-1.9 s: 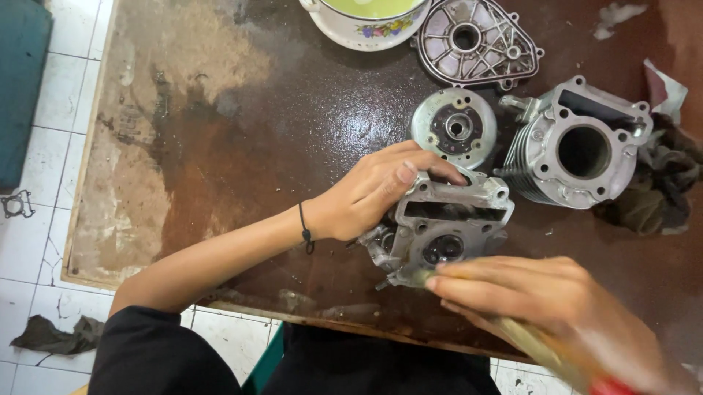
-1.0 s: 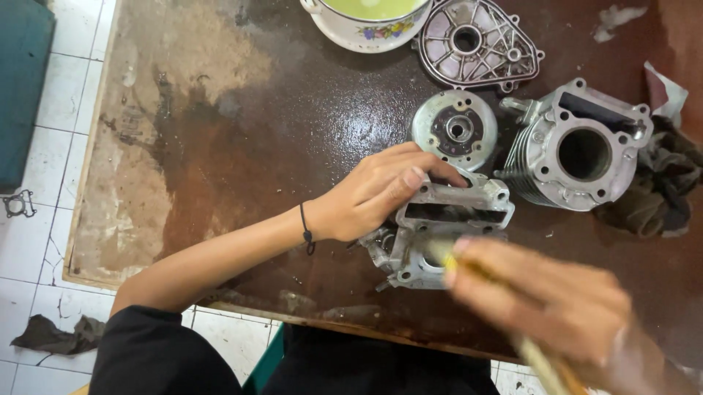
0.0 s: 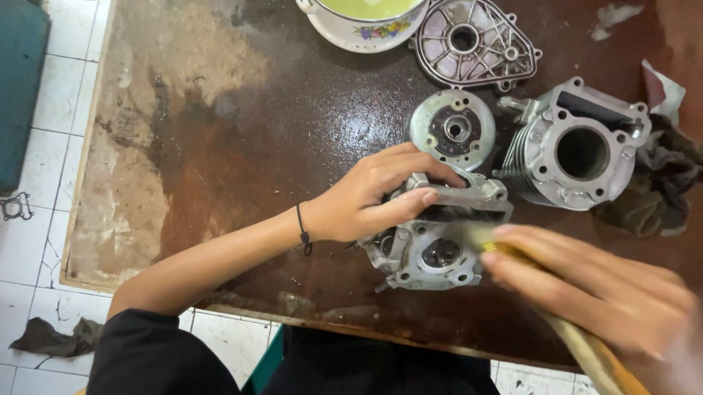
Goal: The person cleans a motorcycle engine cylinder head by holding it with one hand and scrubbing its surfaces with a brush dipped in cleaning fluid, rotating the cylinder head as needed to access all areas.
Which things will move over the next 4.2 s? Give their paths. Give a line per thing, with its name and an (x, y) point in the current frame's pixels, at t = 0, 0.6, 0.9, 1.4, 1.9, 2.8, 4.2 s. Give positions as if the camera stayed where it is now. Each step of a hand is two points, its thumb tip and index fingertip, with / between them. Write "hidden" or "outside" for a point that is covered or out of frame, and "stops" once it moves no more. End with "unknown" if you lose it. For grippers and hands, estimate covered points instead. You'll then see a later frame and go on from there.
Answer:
wooden paintbrush with red tip: (555, 313) (534, 326) (537, 341) (582, 300) (620, 280) (558, 330) (596, 279)
right hand: (517, 305)/(479, 257) (536, 308)/(473, 297) (531, 327)/(484, 310) (547, 292)/(490, 273) (579, 275)/(524, 221) (567, 298)/(501, 269) (490, 293)/(472, 282)

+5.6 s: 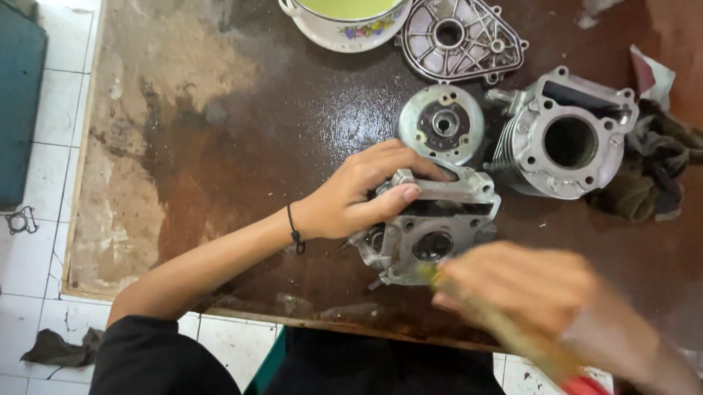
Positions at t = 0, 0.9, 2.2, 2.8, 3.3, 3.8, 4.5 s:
wooden paintbrush with red tip: (505, 327) (463, 329) (425, 366) (471, 313) (456, 325) (496, 304) (611, 230)
left hand: (412, 195)/(438, 180) (414, 195)/(437, 180) (415, 196)/(439, 179) (415, 197)/(438, 180) (420, 198)/(442, 181) (399, 171)/(443, 180) (381, 256)/(427, 164)
right hand: (470, 332)/(436, 301) (439, 310)/(430, 291) (399, 373)/(398, 332) (415, 307)/(412, 271) (418, 297)/(430, 275) (435, 287)/(457, 255) (577, 227)/(599, 191)

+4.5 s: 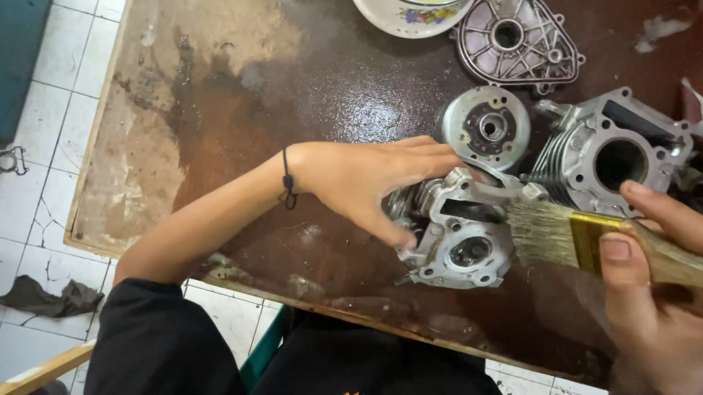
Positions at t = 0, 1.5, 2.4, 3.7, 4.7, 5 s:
silver engine cylinder head: (459, 227) (460, 210) (463, 233) (476, 207) (465, 204) (465, 206)
wooden paintbrush with red tip: (643, 250) (328, 300) (677, 344) (534, 341) outside outside
left hand: (403, 244)/(463, 158) (437, 136)/(469, 162) (458, 280)/(448, 207) (526, 116)/(479, 141) (510, 109)/(457, 145) (511, 112)/(458, 144)
right hand: (608, 243)/(637, 211) (356, 281)/(341, 247) (655, 345)/(645, 300) (493, 311)/(504, 282) outside outside

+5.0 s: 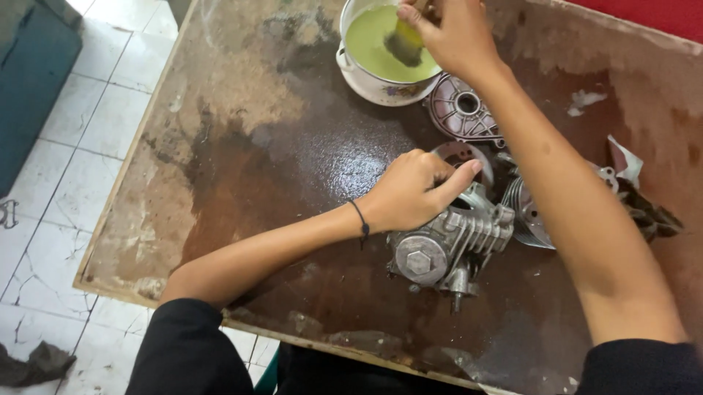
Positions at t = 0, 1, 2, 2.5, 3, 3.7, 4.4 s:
wooden paintbrush with red tip: (417, 18) (556, 30) (569, 327) (554, 351) (590, 278) (592, 354) (604, 302)
right hand: (402, 12)/(420, 7) (517, 37)/(528, 19) (514, 303)/(515, 261) (514, 336)/(499, 302) (525, 278)/(516, 260) (535, 327)/(531, 315) (539, 255)/(539, 249)

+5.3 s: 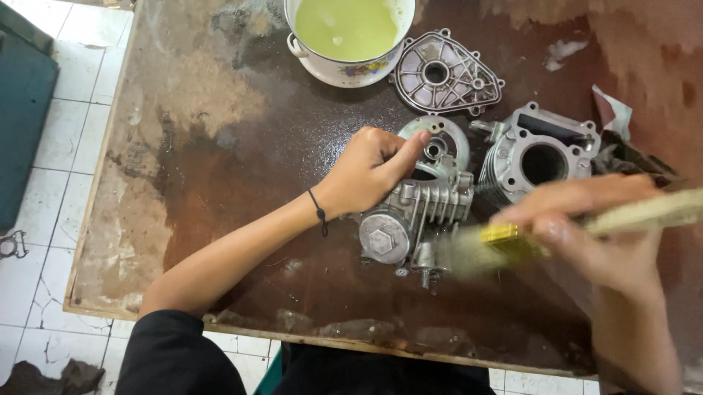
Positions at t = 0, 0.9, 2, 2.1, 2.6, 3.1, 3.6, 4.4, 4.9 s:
wooden paintbrush with red tip: (582, 227) (568, 234) (544, 298) (535, 302) (568, 280) (536, 321) (567, 284) (566, 286) (564, 267)
right hand: (539, 223)/(528, 215) (496, 224)/(499, 202) (477, 300)/(471, 242) (477, 290)/(480, 243) (491, 252)/(500, 203) (478, 304)/(474, 261) (534, 310)/(499, 289) (536, 322)/(499, 284) (527, 289)/(507, 273)

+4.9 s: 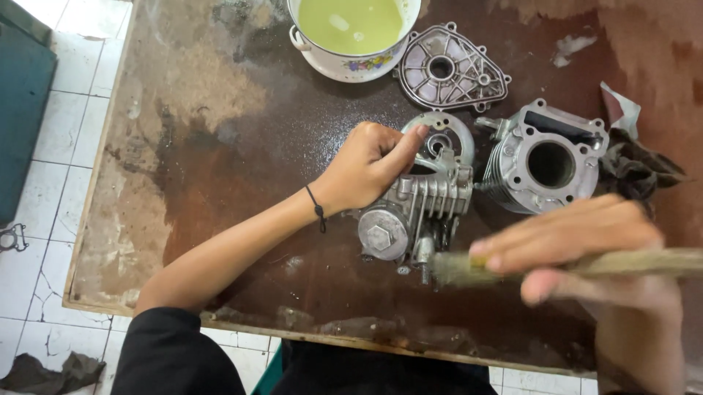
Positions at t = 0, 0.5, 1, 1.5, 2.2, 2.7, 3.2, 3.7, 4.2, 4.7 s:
wooden paintbrush with red tip: (571, 266) (584, 208) (583, 257) (558, 274) (566, 262) (560, 232) (572, 214) (573, 252) (563, 241) (568, 291)
right hand: (533, 287)/(513, 272) (531, 195)/(524, 184) (534, 259)/(522, 246) (510, 299)/(488, 275) (543, 286)/(509, 253) (522, 252)/(500, 237) (512, 199)/(508, 190) (525, 252)/(516, 245) (497, 236)/(492, 222) (488, 283)/(483, 246)

